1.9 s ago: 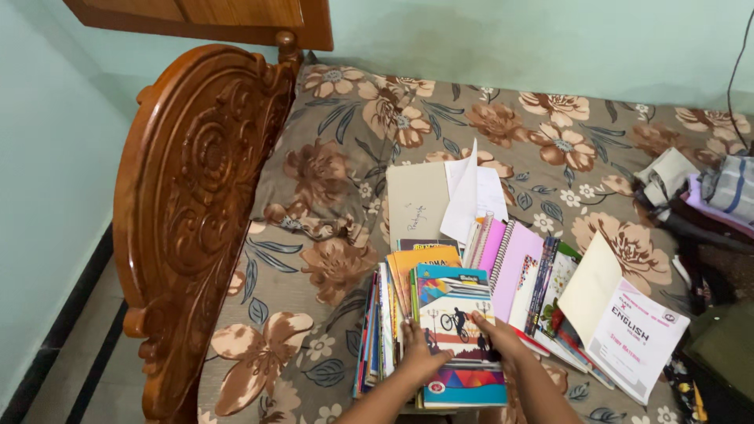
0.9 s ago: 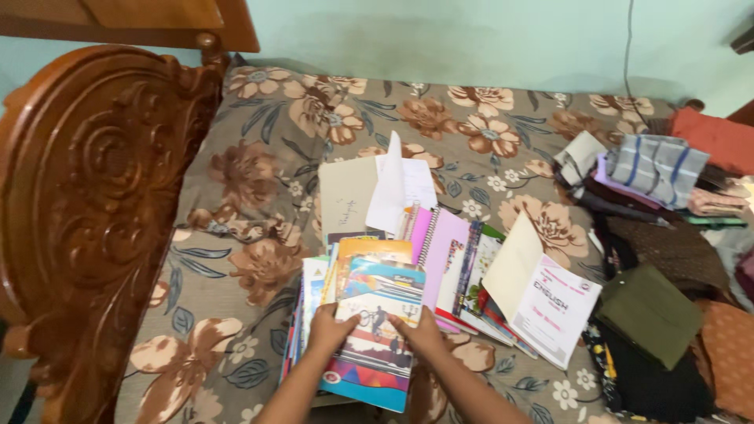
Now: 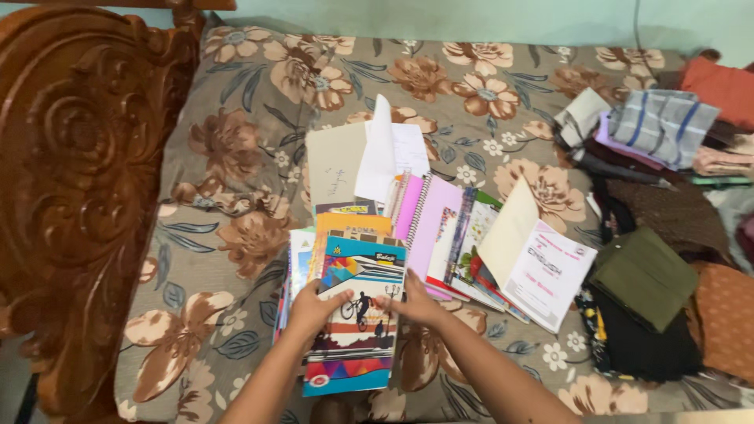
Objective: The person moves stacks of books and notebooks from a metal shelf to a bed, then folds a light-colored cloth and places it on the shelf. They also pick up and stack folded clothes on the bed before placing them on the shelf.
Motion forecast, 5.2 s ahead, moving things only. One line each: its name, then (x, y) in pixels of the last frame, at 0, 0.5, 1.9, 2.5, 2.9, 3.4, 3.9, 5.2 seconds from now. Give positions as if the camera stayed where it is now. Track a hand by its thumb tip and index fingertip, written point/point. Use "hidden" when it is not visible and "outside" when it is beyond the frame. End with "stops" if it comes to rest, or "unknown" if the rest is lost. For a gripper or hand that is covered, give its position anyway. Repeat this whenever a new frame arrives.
blue notebooks with cyclist cover: (356, 316) (380, 284) (188, 267) (188, 254) stops
orange Padma notebooks: (351, 228) (351, 228) (364, 250) (379, 247) (380, 219) (354, 233) (337, 246) (213, 236)
left hand: (349, 292)/(336, 288) (338, 281)/(336, 268) (162, 286)/(141, 297) (358, 262)/(326, 238) (356, 237)/(341, 220) (334, 272)/(309, 248) (278, 254)/(274, 243) (195, 267)/(195, 266)
right hand: (376, 302)/(389, 268) (386, 297)/(399, 267) (332, 240)/(341, 221) (401, 243)/(399, 252) (403, 232)/(410, 219) (369, 258)/(395, 230) (359, 261)/(361, 239) (220, 232)/(233, 222)

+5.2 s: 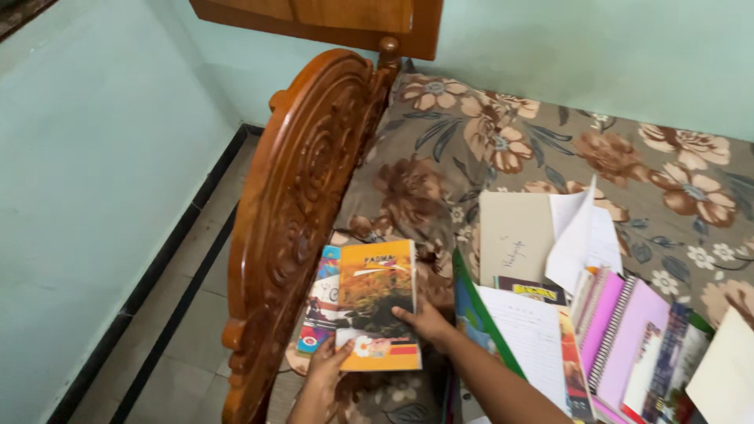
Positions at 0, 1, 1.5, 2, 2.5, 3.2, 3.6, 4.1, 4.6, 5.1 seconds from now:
orange Padma notebooks: (377, 305) (359, 323) (359, 323) (359, 323) (359, 323) hidden hidden hidden hidden hidden
green notebooks with Cinderella cover: (501, 347) (530, 384) (546, 397) (612, 398) outside (366, 327) (347, 335) (357, 313) stops
book bundle with red Bhagavan cover: (560, 324) (560, 324) (560, 324) (560, 324) (560, 324) (560, 324) (556, 387) (537, 374) (547, 373) (491, 343)
left hand: (354, 337)/(348, 329) (493, 356)/(478, 349) (539, 386)/(510, 375) outside/(548, 376) outside (361, 377)/(324, 335) (389, 384)/(378, 356) (516, 389)/(483, 357) (543, 388)/(494, 363) (471, 372)/(443, 334)
right hand: (392, 307)/(398, 294) (552, 384)/(577, 383) (577, 392)/(569, 403) outside/(685, 393) outside (385, 344)/(401, 329) (497, 349)/(504, 340) (560, 384)/(594, 377) (573, 399)/(586, 400) (514, 370)/(528, 346)

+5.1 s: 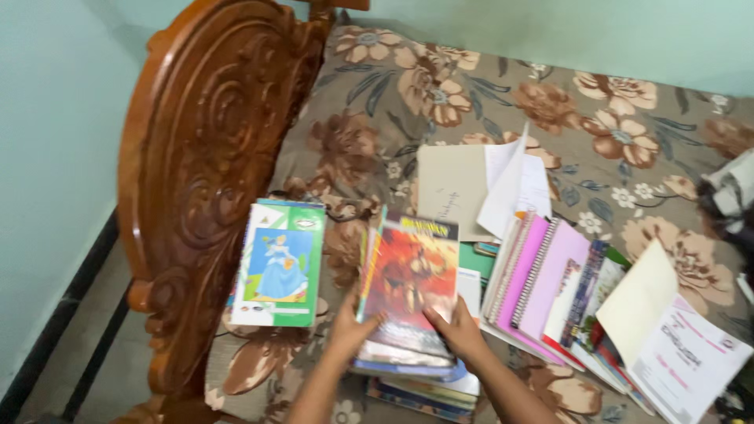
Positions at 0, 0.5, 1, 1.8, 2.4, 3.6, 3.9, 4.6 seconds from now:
book bundle with red Bhagavan cover: (410, 286) (279, 261) (284, 256) (284, 256) (284, 256) hidden hidden hidden
book bundle with blue-orange English cover: (442, 377) (442, 377) (433, 332) (470, 335) (394, 307) (256, 266) (261, 255) (261, 255)
book bundle with white-blue study material cover: (686, 359) (686, 359) (686, 359) (686, 359) (686, 359) (686, 359) (686, 359) (673, 393)
left hand: (386, 313)/(364, 283) (280, 333)/(250, 278) (407, 332)/(385, 321) (424, 358)/(409, 321) (375, 301)/(357, 282) (325, 281)/(300, 243) (453, 361)/(445, 321) (593, 375)/(579, 355)
right hand: (426, 308)/(444, 286) (314, 303)/(322, 267) (468, 333)/(482, 329) (485, 332)/(484, 320) (434, 292)/(446, 263) (410, 304)/(423, 284) (527, 337)/(550, 321) (663, 414)/outside

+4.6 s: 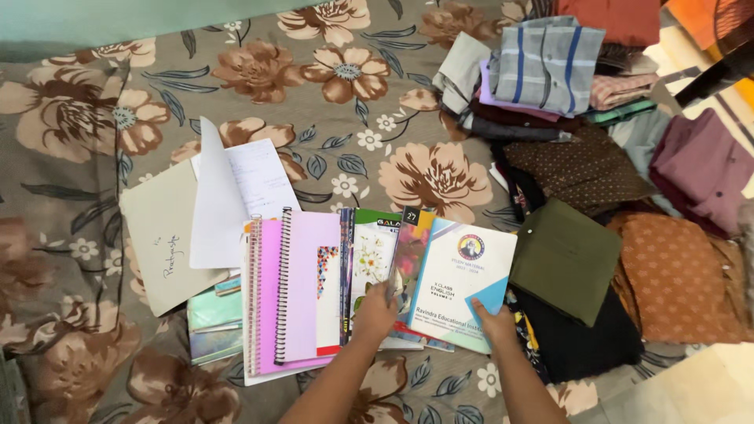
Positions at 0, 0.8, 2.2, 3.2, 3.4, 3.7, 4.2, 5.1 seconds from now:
book bundle with white-blue study material cover: (459, 283) (401, 276) outside outside stops
pink spiral notebooks: (300, 289) (300, 289) (300, 289) (300, 289) (300, 289) (304, 236) (297, 233) (301, 267)
small white notepad with red edge: (329, 300) (329, 300) (329, 300) (329, 300) (332, 253) (350, 252) (320, 257) (338, 289)
left hand: (395, 298)/(385, 281) (369, 271)/(352, 271) outside (71, 316)/(56, 307) (210, 292)/(203, 278) (281, 265)/(257, 242) (288, 256)/(252, 252) (292, 303)/(287, 283)
right hand: (472, 297)/(483, 302) (418, 304)/(435, 272) (52, 328)/(87, 295) (245, 256)/(250, 237) (341, 235)/(360, 218) (365, 249)/(396, 233) (341, 254)/(366, 233) (357, 260)/(344, 271)

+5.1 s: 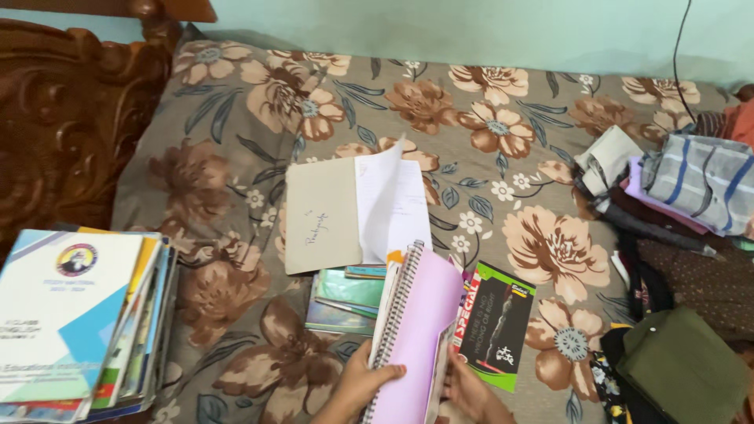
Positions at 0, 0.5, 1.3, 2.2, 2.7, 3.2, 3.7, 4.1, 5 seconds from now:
pink spiral notebooks: (415, 336) (335, 307) (104, 283) (98, 284) (81, 278) (96, 309) stops
small white notepad with red edge: (445, 371) hidden hidden hidden (351, 418) outside (460, 328) (487, 330) (422, 369)
black and green Special notebook: (495, 326) (495, 326) (495, 326) (495, 326) (495, 326) (495, 326) (495, 326) (485, 287) (409, 336)
purple and white notebook: (463, 294) (463, 294) (463, 294) (463, 294) (463, 294) (463, 294) (463, 294) (437, 323) (375, 365)
blue and green Special notebooks: hidden (372, 310) (372, 310) (372, 310) (372, 310) (372, 310) (392, 354) (369, 352) (370, 314)
left hand: (401, 369)/(393, 347) (290, 363)/(301, 335) (91, 320)/(45, 284) (95, 315)/(30, 286) (138, 308)/(82, 271) (251, 341)/(225, 301) (374, 335)/(372, 325) (412, 343)/(400, 319) (385, 344)/(362, 330)
right hand: (450, 344)/(428, 350) (389, 315)/(361, 316) (149, 313)/(197, 264) (207, 307)/(235, 273) (293, 383)/(301, 374) outside (474, 335)/(478, 333) (496, 340)/(519, 329) (430, 350)/(435, 335)

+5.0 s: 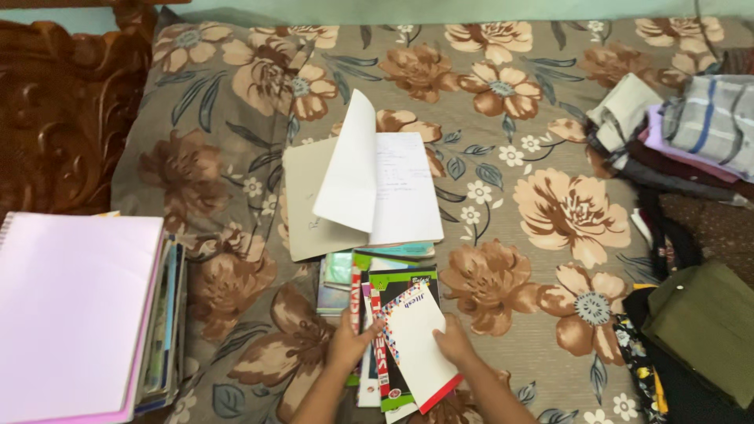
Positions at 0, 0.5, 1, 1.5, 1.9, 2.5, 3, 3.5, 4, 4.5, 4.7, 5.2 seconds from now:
small white notepad with red edge: (421, 346) (405, 331) (499, 310) (506, 230) (447, 217) hidden hidden (454, 218) (426, 226) (401, 244) (402, 253) (401, 226)
black and green Special notebook: (403, 318) (400, 266) (506, 236) (514, 154) (434, 170) hidden hidden (442, 169) (411, 171) (389, 182) (386, 193) (405, 185)
purple and white notebook: (370, 347) (355, 300) (446, 272) (471, 300) (454, 279) hidden hidden (463, 276) (425, 283) (399, 291) (400, 301) hidden
blue and green Special notebooks: (365, 294) (380, 257) (435, 318) (444, 236) (404, 193) hidden hidden (403, 206) (380, 215) (359, 209) (356, 218) hidden
orange Veda notebook: (363, 194) (363, 194) (366, 198) (414, 197) (395, 191) (362, 191) (384, 196) (348, 151) (348, 151) (313, 153) (312, 164) (314, 110)
mint green notebook pile: (335, 283) (335, 283) (335, 283) (335, 283) (335, 283) (335, 283) (335, 283) (335, 283) (368, 287) (368, 304) (372, 314) (319, 216)
left hand: (381, 325)/(358, 310) (375, 328)/(370, 318) (310, 244)/(304, 245) (417, 263)/(420, 253) (355, 264)/(352, 252) (342, 209)/(334, 204) (365, 229)/(348, 211) (455, 257)/(450, 237) (346, 222)/(348, 240) (365, 258)/(351, 258) (363, 266)/(356, 276) (361, 255)/(312, 201)
right hand: (429, 326)/(435, 311) (414, 327)/(419, 315) (513, 309)/(515, 298) (517, 230)/(515, 220) (453, 216)/(460, 212) (343, 228)/(346, 197) (434, 245)/(452, 222) (478, 218)/(474, 228) (418, 229)/(447, 212) (421, 226)/(409, 241) (409, 243)/(407, 257) (416, 238)/(431, 216)

